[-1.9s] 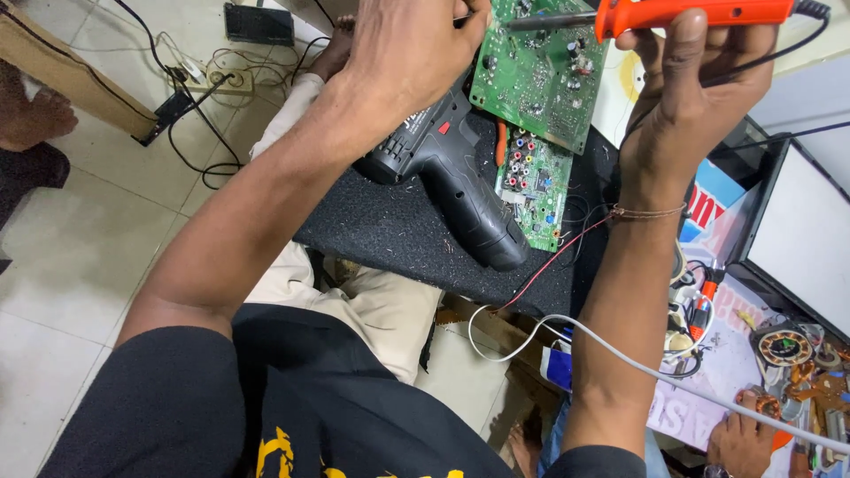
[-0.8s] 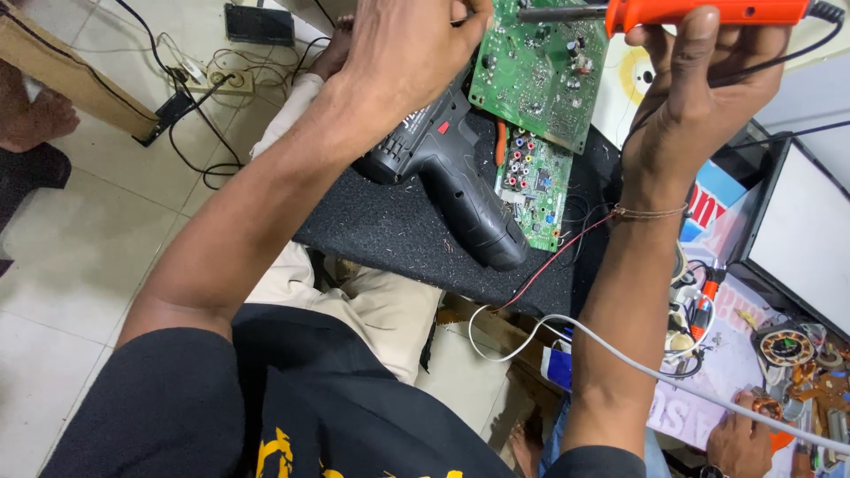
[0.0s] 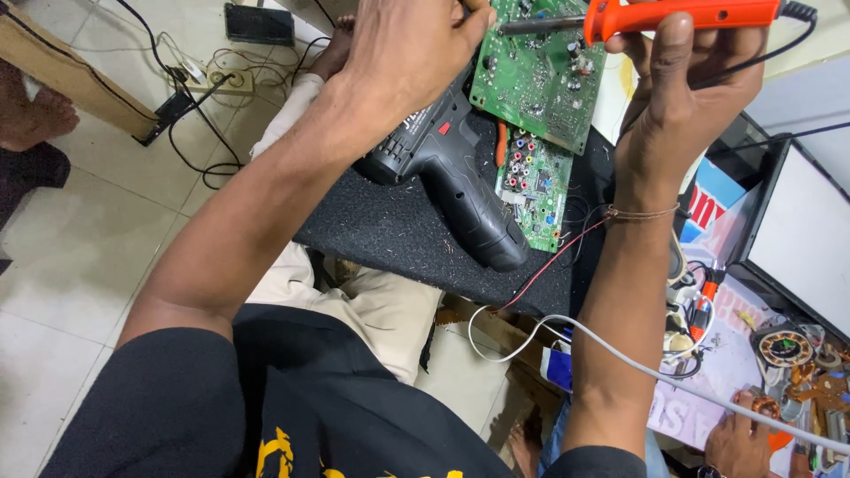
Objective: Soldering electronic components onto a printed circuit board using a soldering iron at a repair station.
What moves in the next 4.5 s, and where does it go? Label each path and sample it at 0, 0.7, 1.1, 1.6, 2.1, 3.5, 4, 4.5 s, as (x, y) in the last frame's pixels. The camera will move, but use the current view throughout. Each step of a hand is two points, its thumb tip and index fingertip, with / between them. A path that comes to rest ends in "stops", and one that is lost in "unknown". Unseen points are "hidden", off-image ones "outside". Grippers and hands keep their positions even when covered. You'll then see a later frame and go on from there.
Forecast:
orange soldering iron: (626, 17) (623, 18) (667, 10) (715, 12) (710, 22) hidden hidden (647, 31)
left hand: (483, 12)/(462, 26) (480, 5)/(445, 29) (480, 6)/(446, 30) (487, 11)/(490, 12) (487, 18)/(491, 23) (500, 18)/(500, 20) (485, 21)/(485, 20) (493, 24)/(492, 21)
right hand: (678, 20)/(703, 12) (671, 22)/(702, 7) (729, 19)/outside (784, 24)/outside (778, 17)/(796, 18) unknown

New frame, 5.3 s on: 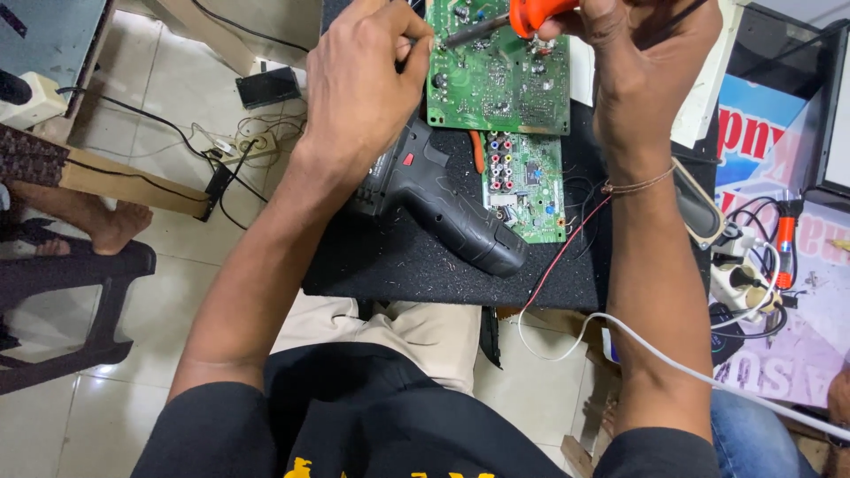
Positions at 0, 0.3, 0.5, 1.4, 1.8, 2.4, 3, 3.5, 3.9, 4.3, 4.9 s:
orange soldering iron: (537, 11) (532, 9) (533, 10) (533, 4) (534, 6) outside outside outside outside (803, 48) (729, 51)
thin solder wire: hidden hidden hidden hidden hidden (386, 43) outside (269, 154) (263, 283) (304, 269) (313, 258)
left hand: (419, 45)/(422, 46) (419, 45)/(420, 46) (422, 45)/(421, 45) (412, 42)/(413, 48) (410, 41)/(414, 50) (413, 34)/(416, 40) outside (221, 150)/(224, 133) (251, 248)/(257, 238) (298, 252)/(305, 245) (311, 255)/(318, 251)
right hand: outside outside outside outside outside outside outside outside outside (840, 68)/outside (752, 87)/(726, 103)

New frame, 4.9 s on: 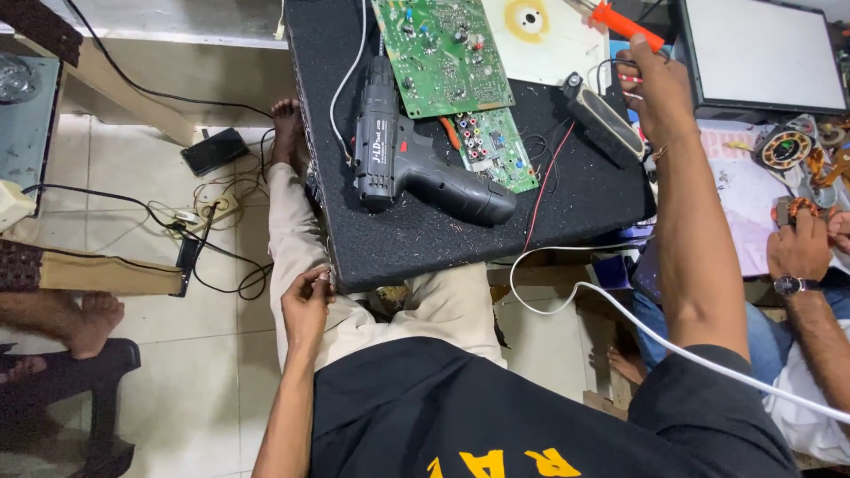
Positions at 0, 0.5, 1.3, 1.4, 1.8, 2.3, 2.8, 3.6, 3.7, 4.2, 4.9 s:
left hand: (323, 275)/(328, 270) (326, 277)/(330, 271) (326, 278)/(329, 270) (329, 279)/(331, 270) (333, 289)/(339, 277) (326, 289)/(324, 283) (329, 285)/(324, 281) (335, 281)/(331, 266) (336, 279)/(332, 267) (326, 257)/(328, 253) (329, 245)/(328, 248)
right hand: (633, 37)/(620, 54) (642, 44)/(634, 71) (716, 183)/(702, 185) (703, 216)/(689, 216) (612, 273)/(603, 272) (606, 274)/(597, 275) (592, 273)/(583, 275) (479, 292)/(473, 279) (478, 287)/(466, 269) (427, 274)/(440, 280) (457, 272)/(467, 272)

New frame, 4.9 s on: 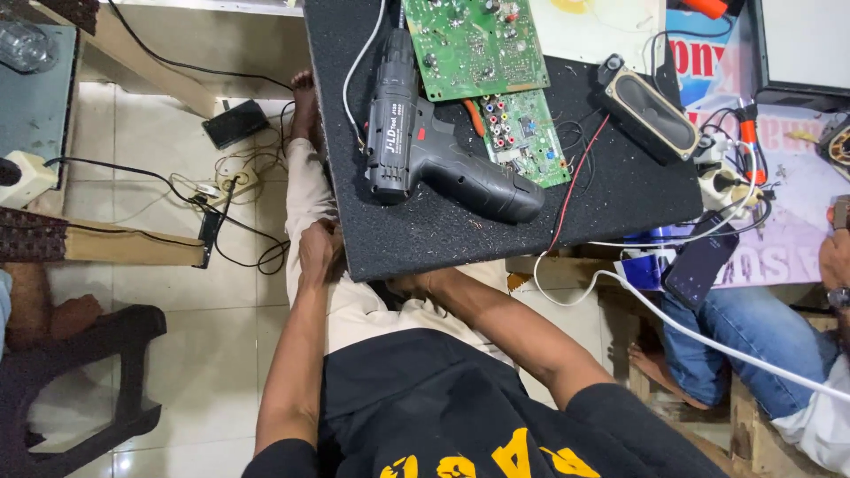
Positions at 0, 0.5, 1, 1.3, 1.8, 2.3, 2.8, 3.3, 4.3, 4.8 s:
large green circuit board: (474, 36) (474, 36) (474, 36) (474, 36) (474, 36) (474, 36) (474, 36) (471, 34) (476, 6) outside
thin solder wire: hidden hidden (295, 244) (246, 227) (291, 121) (341, 1) outside outside outside hidden
left hand: (345, 230)/(344, 233) (334, 224)/(334, 225) (296, 241)/(298, 232) (204, 234)/(228, 219) outside/(356, 50) (367, 3)/outside (384, 8)/(392, 12) (412, 11)/(409, 22) outside outside
right hand: (475, 267)/(486, 267) (478, 281)/(487, 278) (401, 296)/(413, 291) (405, 308)/(416, 303) (586, 133)/(567, 119) outside outside (485, 6)/(500, 6) outside outside

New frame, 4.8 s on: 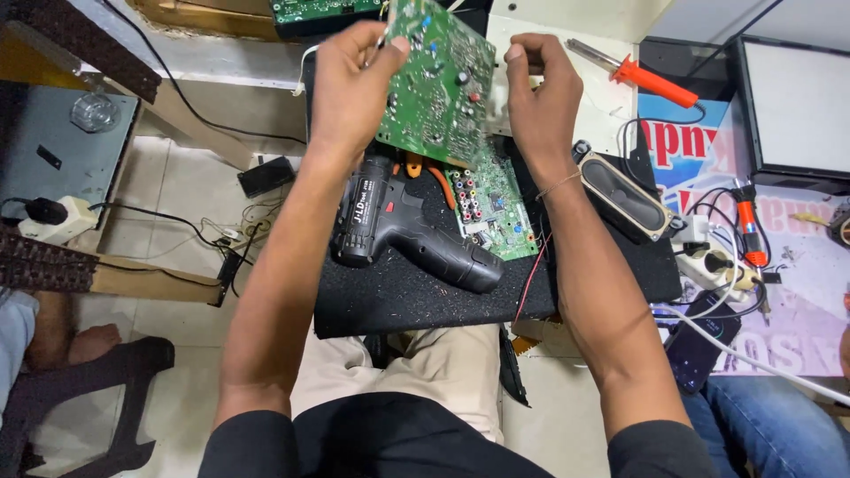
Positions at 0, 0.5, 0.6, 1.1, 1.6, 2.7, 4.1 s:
large green circuit board: (438, 82) (494, 28) (513, 36) (491, 54) (488, 63) (485, 65) (514, 46)
right hand: (515, 49)/(509, 44) (553, 29)/(531, 8) (571, 25)/(529, 6) (573, 32)/(575, 20) (555, 36)/(562, 19) (554, 43)/(556, 22) (600, 30)/(597, 25)

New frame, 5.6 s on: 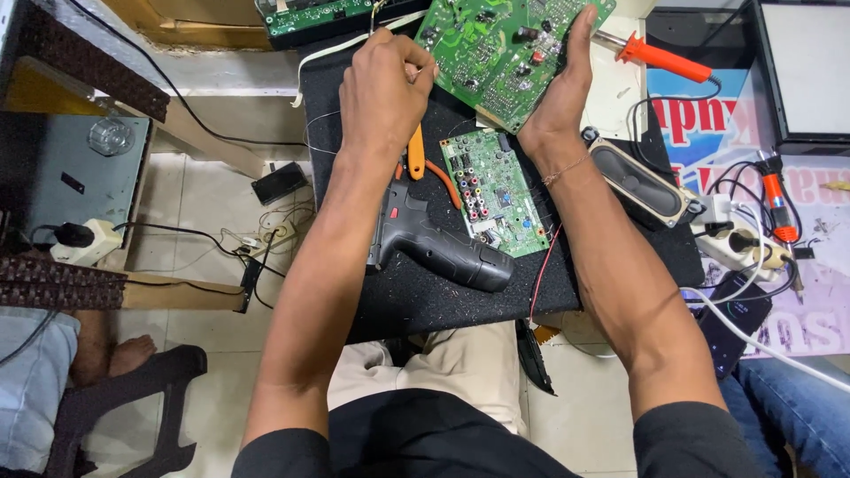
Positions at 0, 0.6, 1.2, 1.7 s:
large green circuit board: (511, 44) (510, 44) (494, 50) (484, 54)
left hand: (430, 70)/(424, 74) (431, 72)/(421, 76) (438, 39)/(430, 53) (455, 60)/(451, 42)
right hand: (588, 26)/(593, 9) (589, 26)/(596, 5) (569, 36)/(570, 10) (556, 33)/(556, 9)

